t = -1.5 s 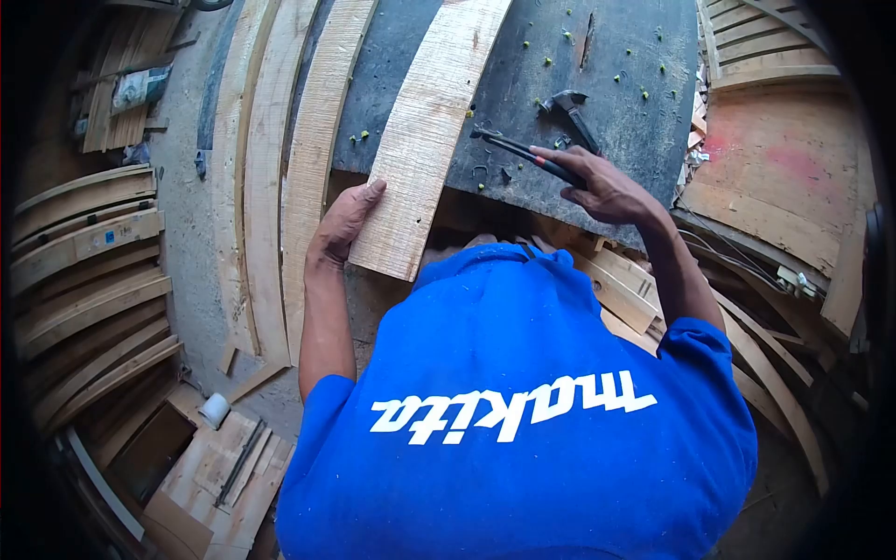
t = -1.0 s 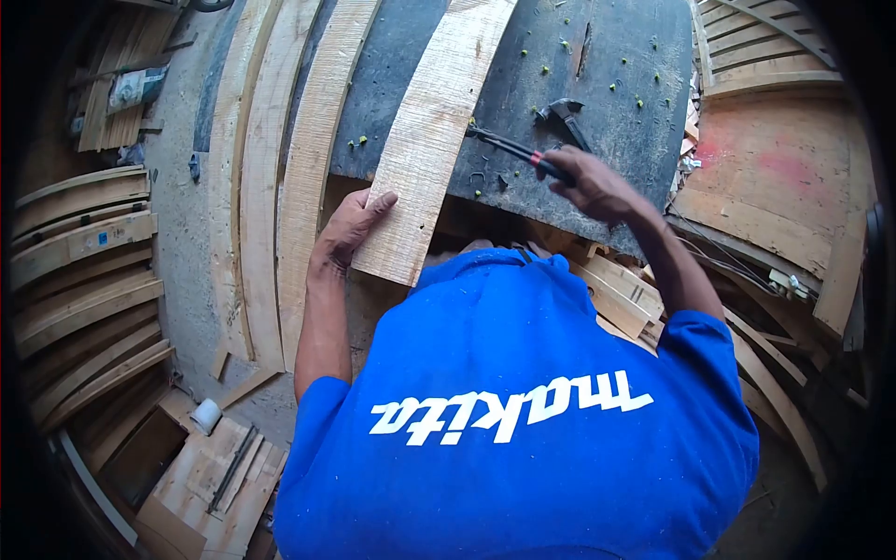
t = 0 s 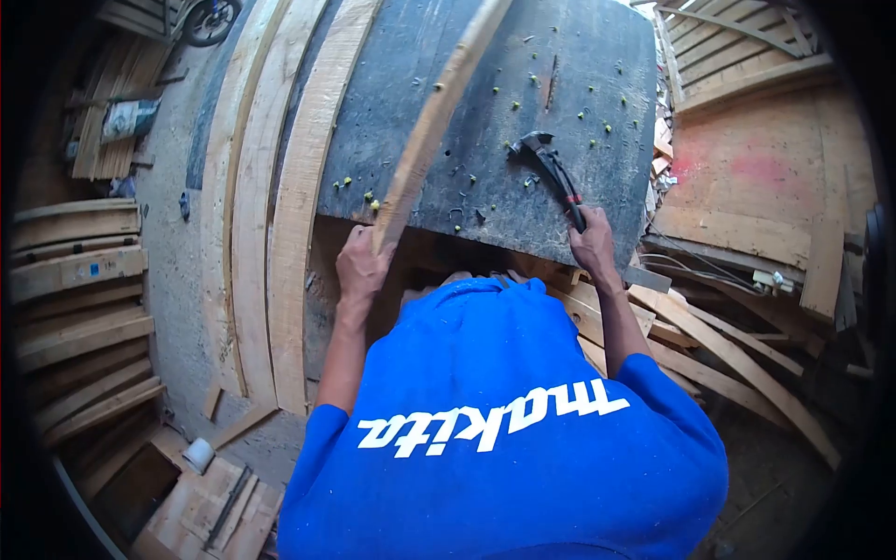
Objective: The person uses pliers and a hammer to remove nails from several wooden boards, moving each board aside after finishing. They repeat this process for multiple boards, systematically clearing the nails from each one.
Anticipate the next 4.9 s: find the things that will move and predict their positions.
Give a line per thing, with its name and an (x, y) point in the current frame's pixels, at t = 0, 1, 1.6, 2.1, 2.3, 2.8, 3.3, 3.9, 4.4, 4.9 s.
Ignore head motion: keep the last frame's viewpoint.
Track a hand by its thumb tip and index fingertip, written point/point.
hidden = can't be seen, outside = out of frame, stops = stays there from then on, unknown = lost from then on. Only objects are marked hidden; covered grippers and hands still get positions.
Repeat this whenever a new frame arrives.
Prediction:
long pale wooden board: (438, 108) (368, 70) (355, 92) (380, 50) (382, 49) (414, 84) (466, 119) (463, 119) (459, 126) (455, 139)
black pincer pliers with red trim: (563, 193) (546, 207) (546, 207) (546, 207) (546, 207) (546, 207) (551, 209) (557, 206) (538, 219) (521, 176)
left hand: (394, 244)/(380, 234) (291, 193)/(274, 177) (288, 194)/(270, 175) (283, 185)/(270, 166) (285, 180)/(271, 161) (346, 230)/(333, 212) (426, 262)/(414, 243) (415, 305)/(383, 290) (412, 294)/(383, 283) (413, 288)/(400, 279)
right hand: (571, 226)/(574, 212) (343, 204)/(328, 177) (392, 258)/(365, 259) (422, 83)/(420, 61) (416, 169)/(398, 151) (550, 192)/(566, 151) (565, 217)/(566, 194) (555, 220)/(559, 215) (534, 242)/(523, 221) (511, 195)/(495, 173)

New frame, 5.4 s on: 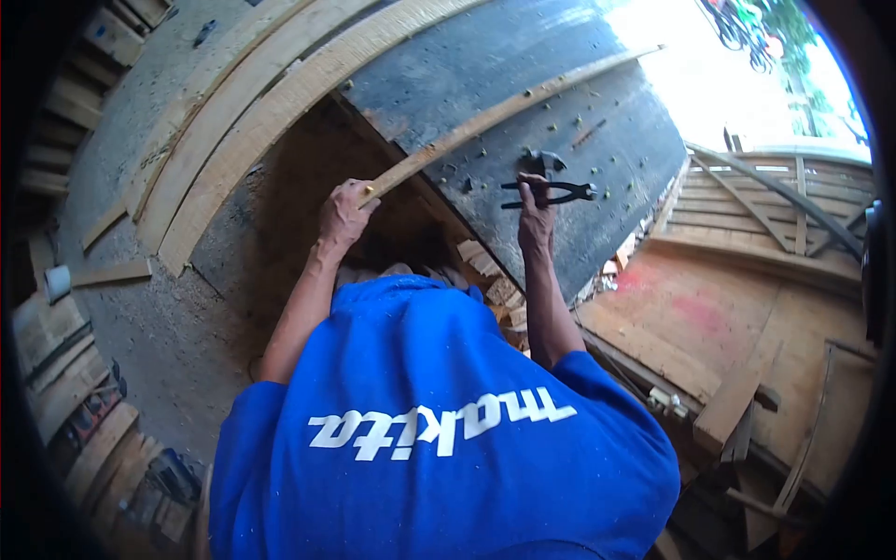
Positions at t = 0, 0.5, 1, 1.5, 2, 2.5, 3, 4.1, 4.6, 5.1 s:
long pale wooden board: (515, 104) (516, 104) (528, 97) (531, 97) (522, 103) (525, 102) (527, 99) stops
black pincer pliers with red trim: (552, 193) (466, 163) (429, 124) (434, 130) (448, 126) (442, 117) (436, 127) (416, 135) (407, 143) (435, 145)
right hand: (524, 183)/(526, 175) (500, 174)/(478, 144) (446, 168)/(427, 134) (439, 146)/(427, 134) (462, 126)/(432, 120) (450, 143)/(426, 130) (438, 141)/(418, 138) (415, 166)/(395, 154) (404, 176)/(400, 156) (455, 134)/(408, 150)

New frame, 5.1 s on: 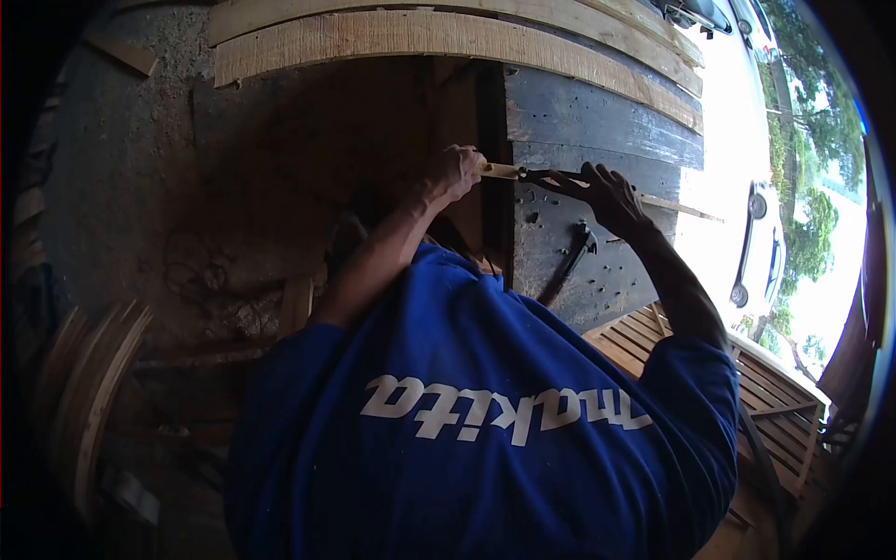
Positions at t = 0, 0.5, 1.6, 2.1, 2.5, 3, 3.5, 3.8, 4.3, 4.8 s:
black pincer pliers with red trim: (563, 181) (558, 165) (542, 255) stops
black claw hammer: (571, 260) (571, 260) (585, 265) (589, 270) (599, 256) (613, 222) (611, 210) (610, 199) (597, 151) (576, 160)
long steel nail: hidden hidden hidden (505, 129) (516, 140) (509, 140) (508, 143) (512, 143) stops
left hand: (477, 180)/(480, 168) (484, 179)/(486, 157) (496, 150)/(510, 134) (523, 134)/(517, 118) (522, 142)/(524, 137) (513, 145)/(508, 149) (515, 144)/(506, 150) (519, 143)/(508, 150) (523, 146)/(510, 154) (521, 150)/(507, 157)
right hand: (590, 189)/(555, 171) (590, 184)/(551, 152) (565, 276)/(585, 272) (579, 279)/(587, 271) (586, 274)/(596, 265) (605, 244)/(614, 231) (604, 232)/(611, 214) (603, 222)/(610, 205) (591, 176)/(601, 140) (579, 186)/(575, 159)

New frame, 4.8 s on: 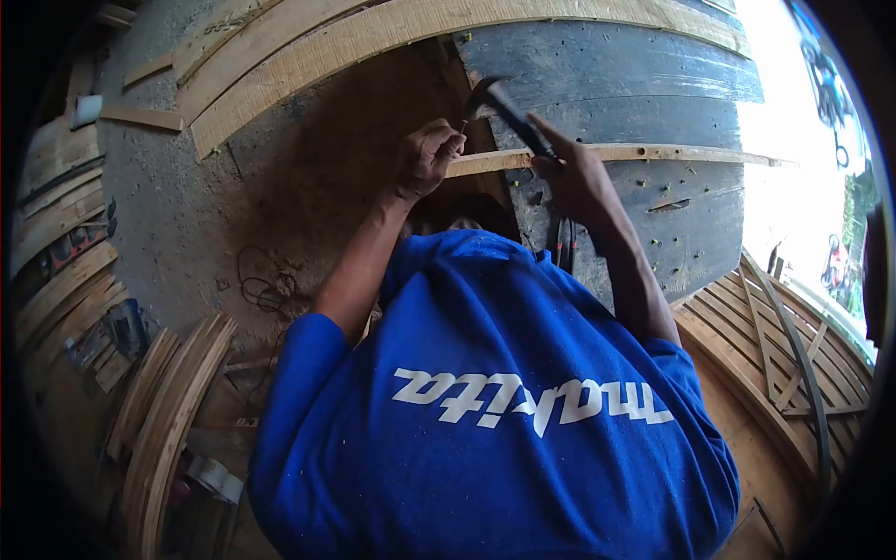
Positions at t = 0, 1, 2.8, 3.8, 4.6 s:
long pale wooden board: (619, 151) (615, 152) (664, 153) (621, 148) (608, 146)
black pincer pliers with red trim: (566, 238) (566, 238) (560, 239) (437, 154) (540, 138)
black claw hammer: (525, 130) (564, 92) (601, 258) stops
left hand: (463, 135)/(456, 146) (457, 127)/(450, 150) (447, 182)/(449, 157) stops
right hand: (540, 162)/(535, 126) (553, 112)/(571, 115) (542, 279)/(542, 245) (455, 196)/(454, 155) (577, 190)/(546, 139)

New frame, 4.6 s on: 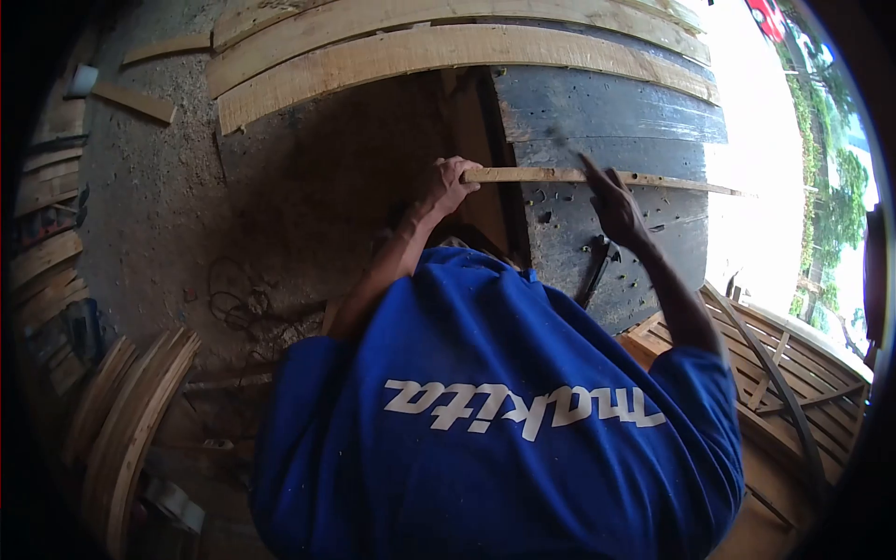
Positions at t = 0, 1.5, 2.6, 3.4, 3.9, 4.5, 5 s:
long pale wooden board: (605, 176) (557, 172) (555, 170) (545, 169) (554, 170) (562, 168) (568, 170)
black pincer pliers with red trim: (581, 157) (605, 156) (620, 164) (597, 157) (632, 145) (587, 208) (584, 231)
left hand: (478, 189)/(478, 169) (402, 186)/(414, 166) (402, 185)/(411, 165) (401, 185)/(408, 166) (401, 185)/(409, 164) (464, 180)/(468, 150) (547, 171)/(544, 165)
right hand: (599, 201)/(581, 159) (614, 180)/(598, 157) (638, 175)/(612, 154) (607, 174)/(594, 161) (639, 185)/(632, 145) (607, 247)/(595, 205) (607, 269)/(594, 231)

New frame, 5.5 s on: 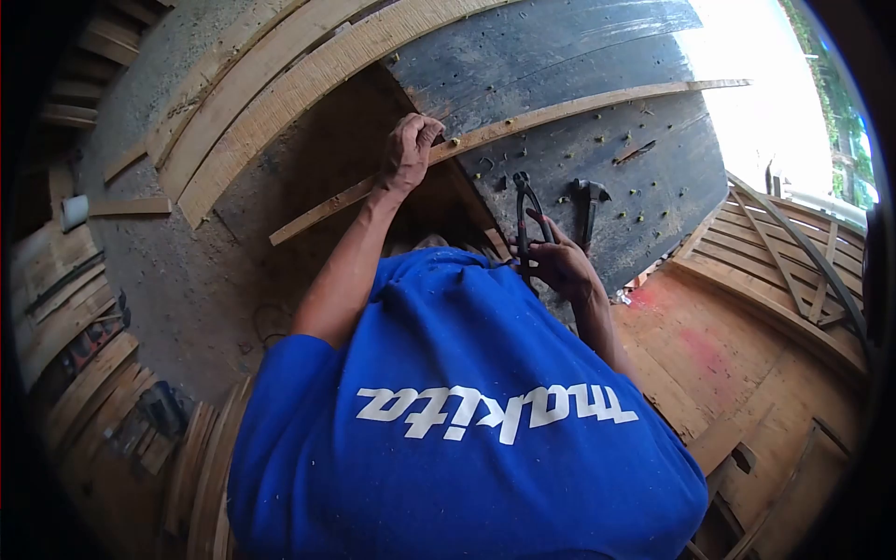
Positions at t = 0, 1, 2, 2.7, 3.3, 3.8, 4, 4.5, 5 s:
long pale wooden board: (490, 133) (488, 155) (488, 155) (500, 135) (507, 130) (526, 118) (536, 117) stops
black pincer pliers with red trim: (529, 217) (497, 226) (499, 222) (508, 247) (528, 222) (552, 199) (543, 211) stops
black claw hammer: (587, 224) (587, 224) (587, 224) (587, 224) (587, 224) (587, 224) (587, 224) (595, 224) (614, 206)
left hand: (438, 128)/(430, 124) (399, 204)/(411, 168) (401, 205)/(412, 167) (394, 190)/(409, 159) (398, 185)/(415, 152) (397, 183)/(414, 151) (417, 179)/(414, 128) (504, 91)/(505, 90) (509, 95)/(505, 99)
right hand: (532, 247)/(529, 214) (501, 265)/(503, 217) (519, 255)/(505, 209) (528, 276)/(515, 233) (535, 257)/(530, 217) (552, 233)/(564, 195) (557, 232)/(580, 204) (591, 240)/(602, 233) (614, 228)/(624, 218)

